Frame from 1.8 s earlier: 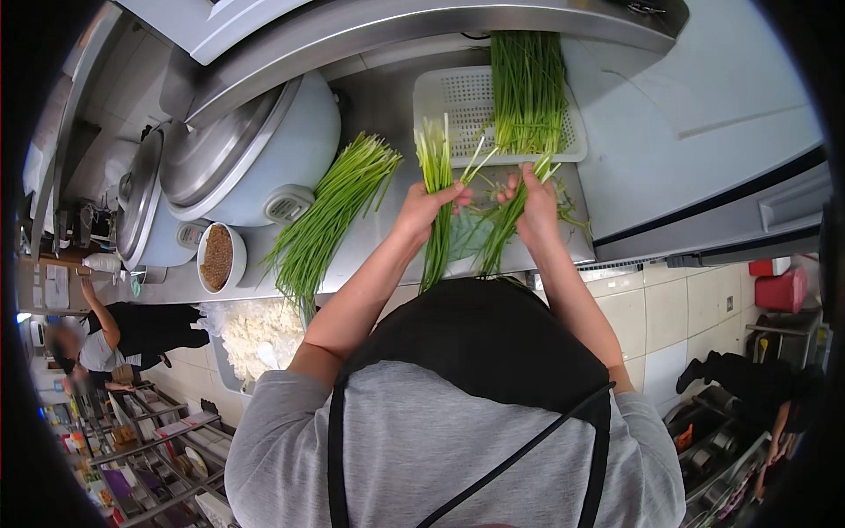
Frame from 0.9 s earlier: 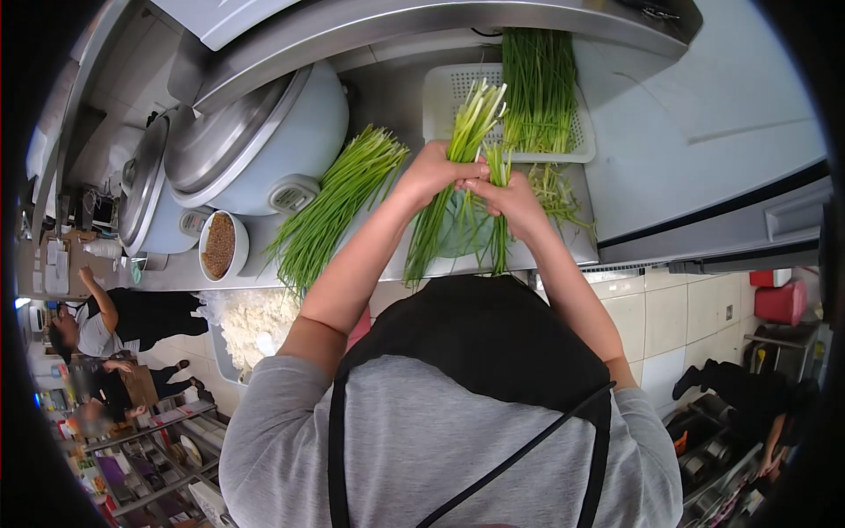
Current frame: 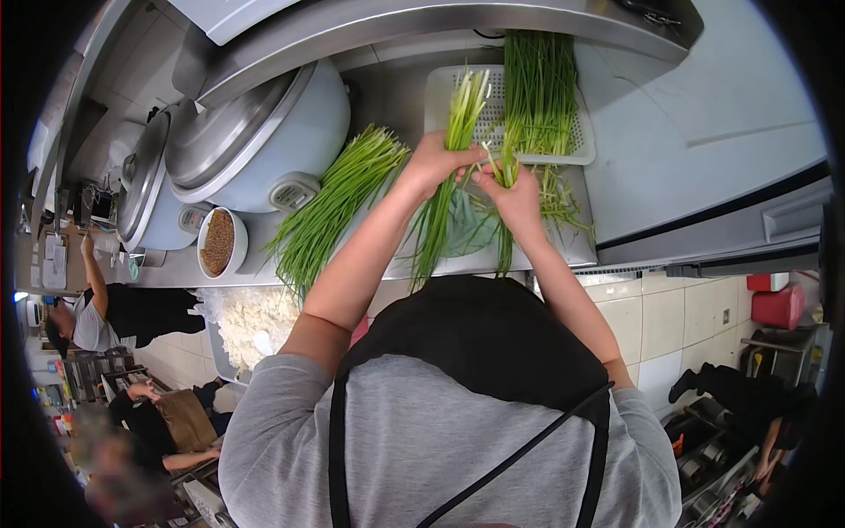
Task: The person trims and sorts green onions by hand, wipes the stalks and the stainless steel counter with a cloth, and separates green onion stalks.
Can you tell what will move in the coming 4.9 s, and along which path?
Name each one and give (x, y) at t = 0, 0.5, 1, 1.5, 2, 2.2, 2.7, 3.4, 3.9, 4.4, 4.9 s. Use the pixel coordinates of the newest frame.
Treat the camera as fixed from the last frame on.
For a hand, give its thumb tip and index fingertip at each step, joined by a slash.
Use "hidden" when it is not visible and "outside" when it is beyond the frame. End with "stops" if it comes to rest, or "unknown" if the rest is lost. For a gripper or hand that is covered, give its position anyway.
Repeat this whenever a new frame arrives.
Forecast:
bunch of green onions: (449, 169) (442, 166) (441, 166) (448, 159) (420, 129) (406, 123) (449, 172) (576, 281) (607, 318) (629, 355) (631, 371)
bunch of green onions: (507, 198) (511, 200) (513, 199) (513, 202) (534, 233) (565, 244) (583, 229) (636, 288) (656, 335) (668, 326) (687, 337)
left hand: (483, 155)/(476, 154) (477, 153)/(470, 150) (478, 161)/(471, 158) (478, 165)/(477, 161) (453, 108)/(450, 110) (436, 94)/(436, 97) (487, 158)/(473, 156) (611, 281)/(595, 265) (639, 319)/(622, 297) (659, 337)/(646, 329) (655, 359)/(647, 357)
right hand: (478, 175)/(487, 169) (484, 185)/(484, 183) (485, 173)/(482, 175) (479, 190)/(485, 190) (503, 232)/(509, 231) (542, 229)/(542, 229) (570, 195)/(572, 189) (614, 275)/(608, 263) (644, 323)/(638, 314) (672, 306)/(663, 303) (684, 323)/(677, 314)

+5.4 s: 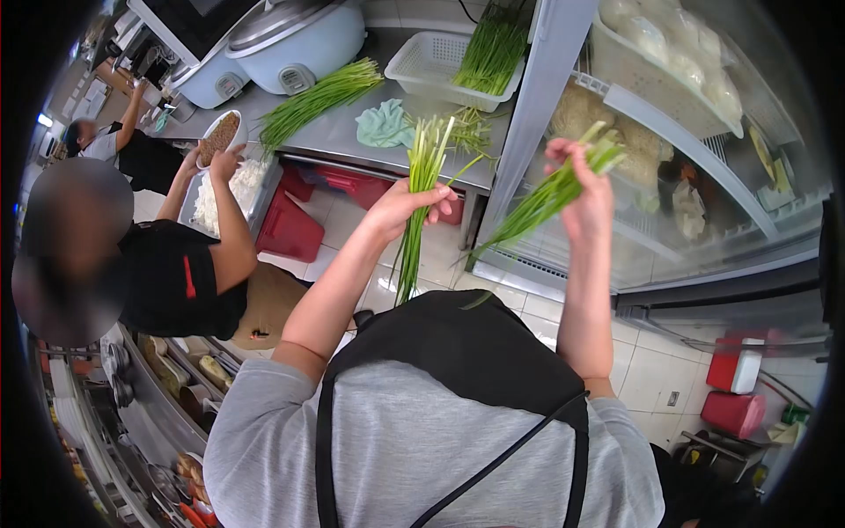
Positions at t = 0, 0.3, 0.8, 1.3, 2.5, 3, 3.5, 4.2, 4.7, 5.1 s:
bunch of green onions: (419, 205) (436, 203) (470, 211) (483, 218) (465, 209) (458, 209) (448, 211) (462, 225) (452, 213) (416, 208)
bunch of green onions: (554, 193) (550, 214) (534, 222) (538, 222) (537, 206) (548, 214) (547, 220) (548, 212) (568, 201) (567, 201)
left hand: (445, 190)/(450, 196) (467, 190)/(471, 196) (503, 202)/(507, 208) (517, 213)/(518, 216) (495, 192)/(500, 202) (492, 195)/(492, 206) (479, 196)/(481, 205) (496, 222)/(498, 223) (486, 206)/(489, 212) (446, 193)/(447, 200)
right hand: (572, 144)/(564, 143) (565, 171)/(551, 166) (543, 180)/(528, 171) (524, 187)/(525, 190) (525, 169)/(525, 175) (538, 170)/(541, 169) (515, 201)/(520, 199) (524, 185)/(526, 184) (542, 189)/(543, 185) (541, 199)/(548, 194)

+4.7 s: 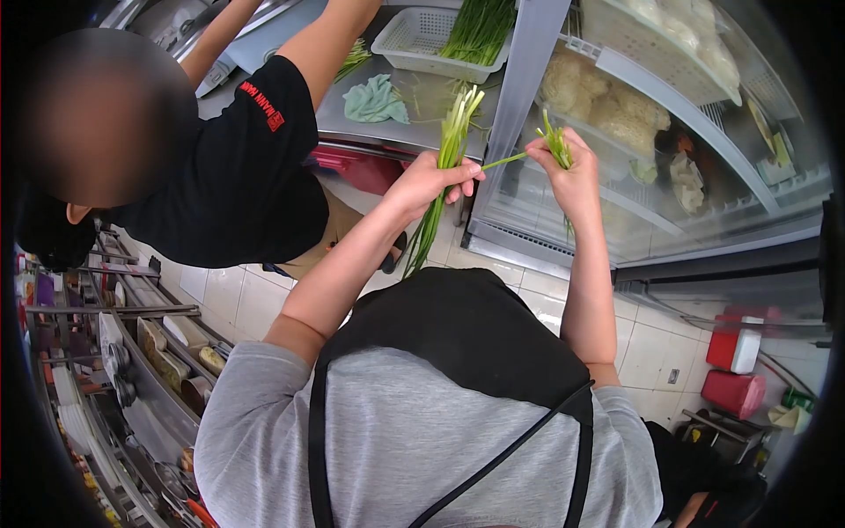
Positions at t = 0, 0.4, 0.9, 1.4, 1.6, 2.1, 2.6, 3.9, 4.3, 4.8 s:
bunch of green onions: (441, 180) (404, 177) (373, 169) (350, 170) (331, 169) (316, 136) (318, 84) (339, 54) (340, 55) (347, 53)
bunch of green onions: (562, 164) (562, 165) (477, 138) (423, 133) (383, 147) (406, 106) (449, 76) (384, 60) (385, 50) (383, 48)
left hand: (476, 170)/(480, 177) (435, 160)/(437, 168) (391, 146)/(398, 151) (370, 147)/(381, 151) (351, 152)/(362, 154) (337, 125)/(342, 128) (338, 79)/(339, 81) (354, 50)/(358, 53) (355, 48)/(360, 54) (362, 47)/(369, 53)
right hand: (534, 152)/(536, 147) (535, 162)/(541, 158) (454, 109)/(464, 100) (407, 105)/(405, 107) (345, 139)/(355, 134) (382, 87)/(391, 89) (448, 49)/(450, 55) (369, 43)/(375, 45) (380, 30)/(382, 37) (376, 29)/(382, 34)

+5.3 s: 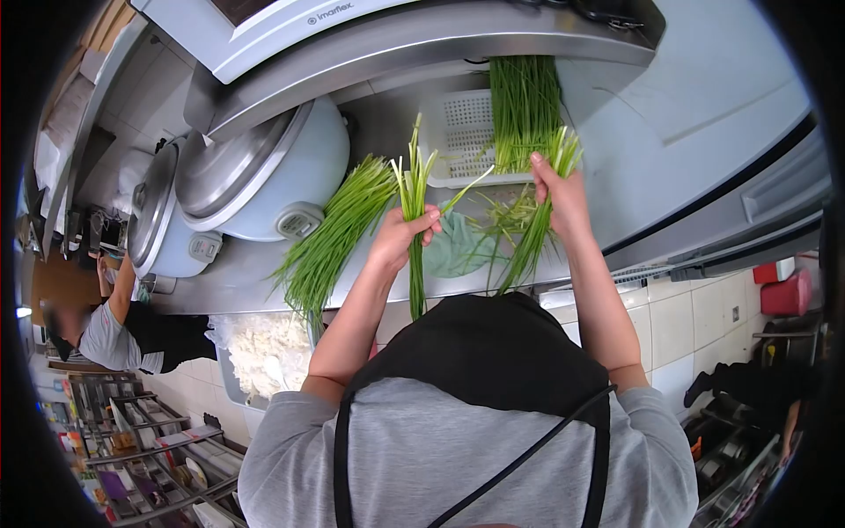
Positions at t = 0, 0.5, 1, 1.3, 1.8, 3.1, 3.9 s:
bunch of green onions: (415, 227) (433, 224) (429, 224) (426, 223) (411, 223) (395, 258) (385, 214)
bunch of green onions: (545, 206) (520, 201) (493, 216) (502, 214) (548, 213) (519, 202) (496, 213)
left hand: (437, 213)/(438, 211) (454, 210)/(460, 211) (452, 203)/(460, 208) (450, 205)/(458, 211) (429, 201)/(439, 211) (408, 245)/(426, 252) (382, 186)/(406, 205)
right hand: (534, 162)/(533, 164) (517, 157)/(513, 160) (462, 195)/(464, 197) (482, 188)/(482, 192) (535, 177)/(537, 183) (504, 165)/(508, 168) (472, 185)/(477, 186)

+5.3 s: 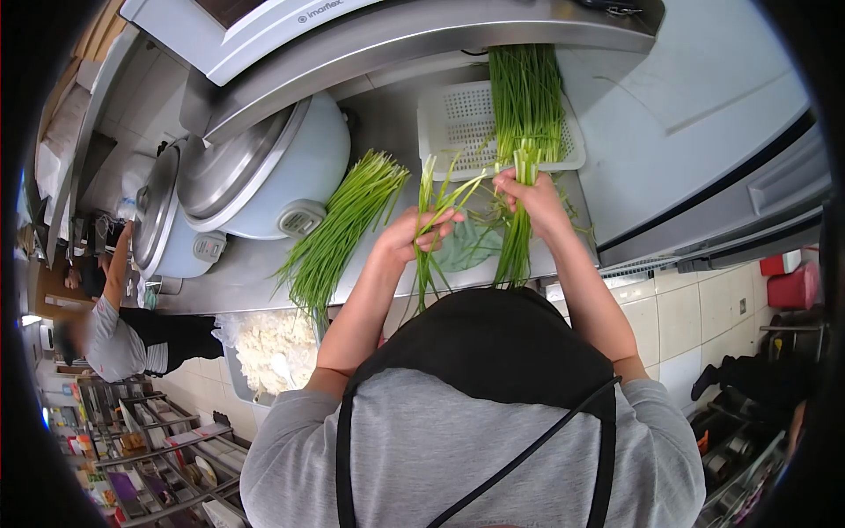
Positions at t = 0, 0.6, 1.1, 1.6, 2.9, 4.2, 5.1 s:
bunch of green onions: (425, 228) (422, 230) (408, 238) (405, 233) (453, 234) (444, 230) (429, 226)
bunch of green onions: (522, 211) (526, 217) (529, 202) (521, 212) (593, 219) (505, 218) (504, 215)
left hand: (448, 209)/(458, 220) (444, 208)/(455, 220) (430, 221)/(440, 230) (427, 213)/(438, 223) (479, 217)/(479, 226) (468, 210)/(472, 215) (446, 199)/(452, 210)
right hand: (498, 181)/(500, 182) (497, 190)/(503, 187) (503, 170)/(504, 166) (494, 193)/(494, 174) (560, 192)/(555, 184) (482, 190)/(486, 190) (478, 192)/(477, 193)

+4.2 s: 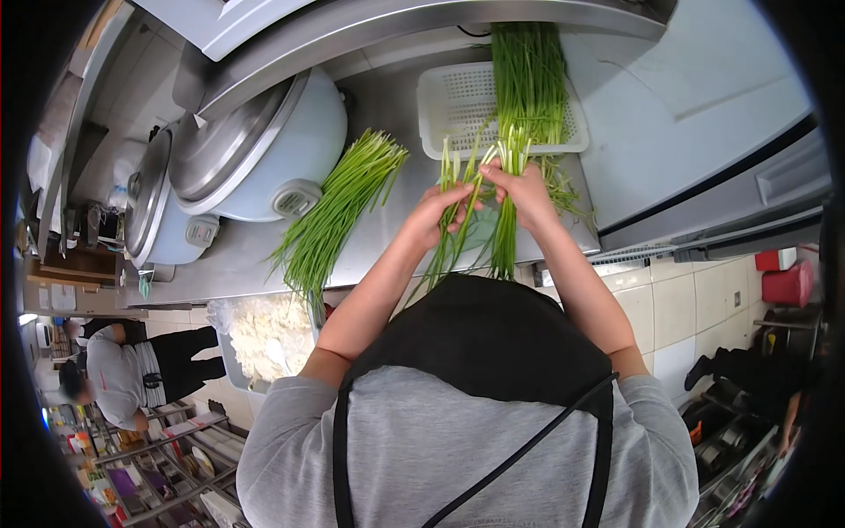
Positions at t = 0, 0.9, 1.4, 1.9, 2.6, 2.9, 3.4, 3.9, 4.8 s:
bunch of green onions: (446, 209) (431, 204) (436, 201) (427, 201) (441, 214) (429, 222) (405, 209) (431, 204) (439, 198)
bunch of green onions: (510, 198) (509, 194) (504, 192) (534, 186) (550, 182) (556, 182) (544, 197) (518, 194) (503, 197)
left hand: (472, 189)/(475, 194) (449, 177)/(454, 189) (466, 182)/(464, 187) (455, 186)/(454, 191) (466, 199)/(469, 206) (453, 210)/(458, 217) (432, 197)/(434, 204) (461, 190)/(464, 197) (466, 177)/(472, 185)
right hand: (486, 169)/(490, 169) (482, 170)/(481, 171) (478, 168)/(478, 170) (516, 151)/(514, 152) (546, 134)/(541, 134) (555, 134)/(550, 135) (517, 170)/(522, 169) (499, 155)/(498, 163) (487, 169)/(489, 169)

